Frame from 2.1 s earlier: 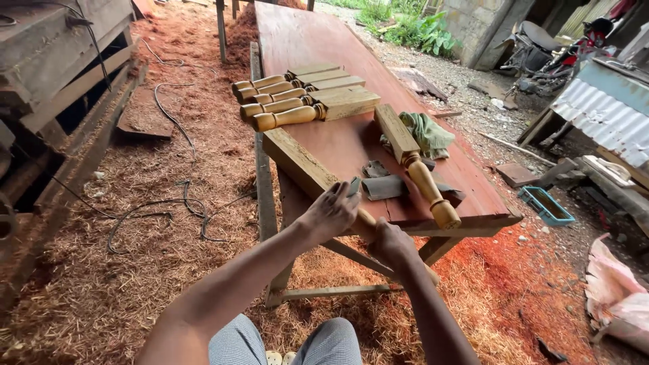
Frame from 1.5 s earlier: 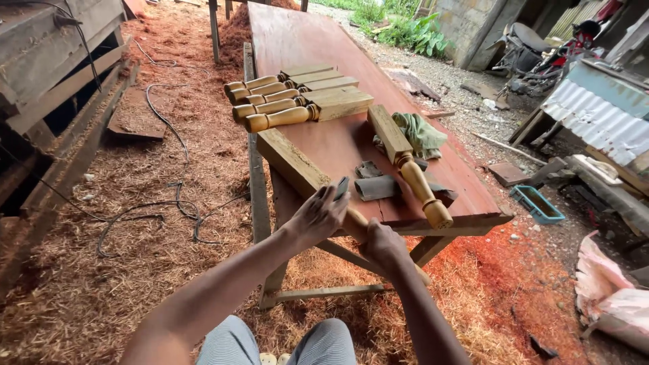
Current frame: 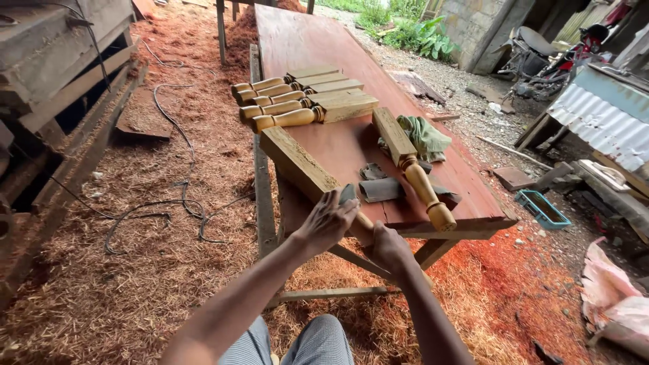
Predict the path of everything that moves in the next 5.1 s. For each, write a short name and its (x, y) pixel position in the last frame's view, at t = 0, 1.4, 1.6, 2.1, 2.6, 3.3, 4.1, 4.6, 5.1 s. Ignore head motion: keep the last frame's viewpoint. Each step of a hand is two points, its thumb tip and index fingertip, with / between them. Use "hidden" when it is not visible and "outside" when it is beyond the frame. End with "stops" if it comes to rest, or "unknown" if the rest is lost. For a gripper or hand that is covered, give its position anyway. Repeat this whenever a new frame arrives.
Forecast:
folded gray sandpaper: (348, 194) (347, 194) (341, 191) (335, 206) (340, 206) (349, 202) (343, 207) (352, 204) (346, 207)
left hand: (348, 220)/(354, 202) (350, 224)/(359, 203) (345, 224)/(353, 203) (343, 233)/(343, 213) (347, 231)/(349, 213) (351, 226)/(357, 207) (345, 232)/(347, 215) (360, 230)/(361, 210) (347, 234)/(351, 216)
right hand: (367, 250)/(375, 238) (364, 255)/(374, 249) (365, 255)/(377, 245) (367, 253)/(378, 241) (367, 255)/(377, 246) (367, 259)/(373, 249) (366, 259)/(375, 246) (370, 260)/(372, 245) (371, 259)/(373, 251)

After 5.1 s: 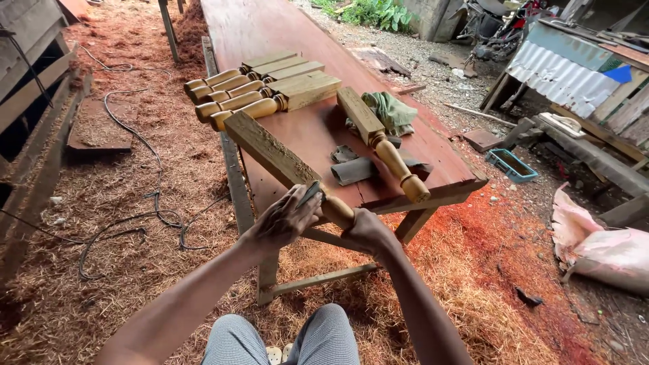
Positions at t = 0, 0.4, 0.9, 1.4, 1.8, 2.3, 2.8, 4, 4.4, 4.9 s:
turned wooden table leg: (307, 185) (305, 186) (302, 183) (305, 191) (301, 192) (299, 192) (294, 193) (298, 193) (299, 192) (299, 183)
folded gray sandpaper: (312, 192) (324, 184) (311, 166) (305, 188) (311, 187) (300, 198) (296, 200) (267, 225) (265, 233) (300, 179)
left hand: (318, 219)/(319, 200) (324, 209)/(325, 194) (322, 203)/(328, 186) (312, 212)/(318, 200) (322, 212)/(322, 194) (312, 219)/(311, 205) (315, 219)/(312, 205) (250, 235)/(262, 230) (241, 229)/(261, 232) (288, 182)/(289, 173)
right hand: (344, 238)/(346, 231) (344, 240)/(348, 233) (344, 235)/(355, 227) (333, 247)/(348, 233) (344, 238)/(352, 223) (347, 235)/(351, 224) (348, 235)/(349, 223) (307, 218)/(324, 197) (310, 211)/(325, 191) (337, 228)/(348, 211)

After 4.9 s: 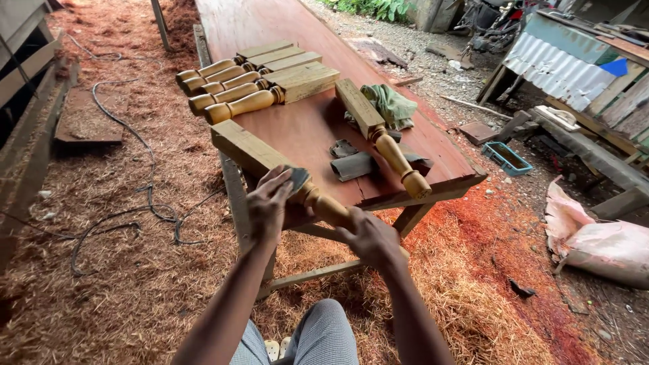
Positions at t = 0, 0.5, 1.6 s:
folded gray sandpaper: (297, 179) (312, 189) (307, 185)
left hand: (285, 183)/(286, 173) (320, 196)/(299, 159) (316, 191)/(305, 174)
right hand: (335, 230)/(346, 212) (353, 255)/(360, 238) (364, 271)/(372, 245)

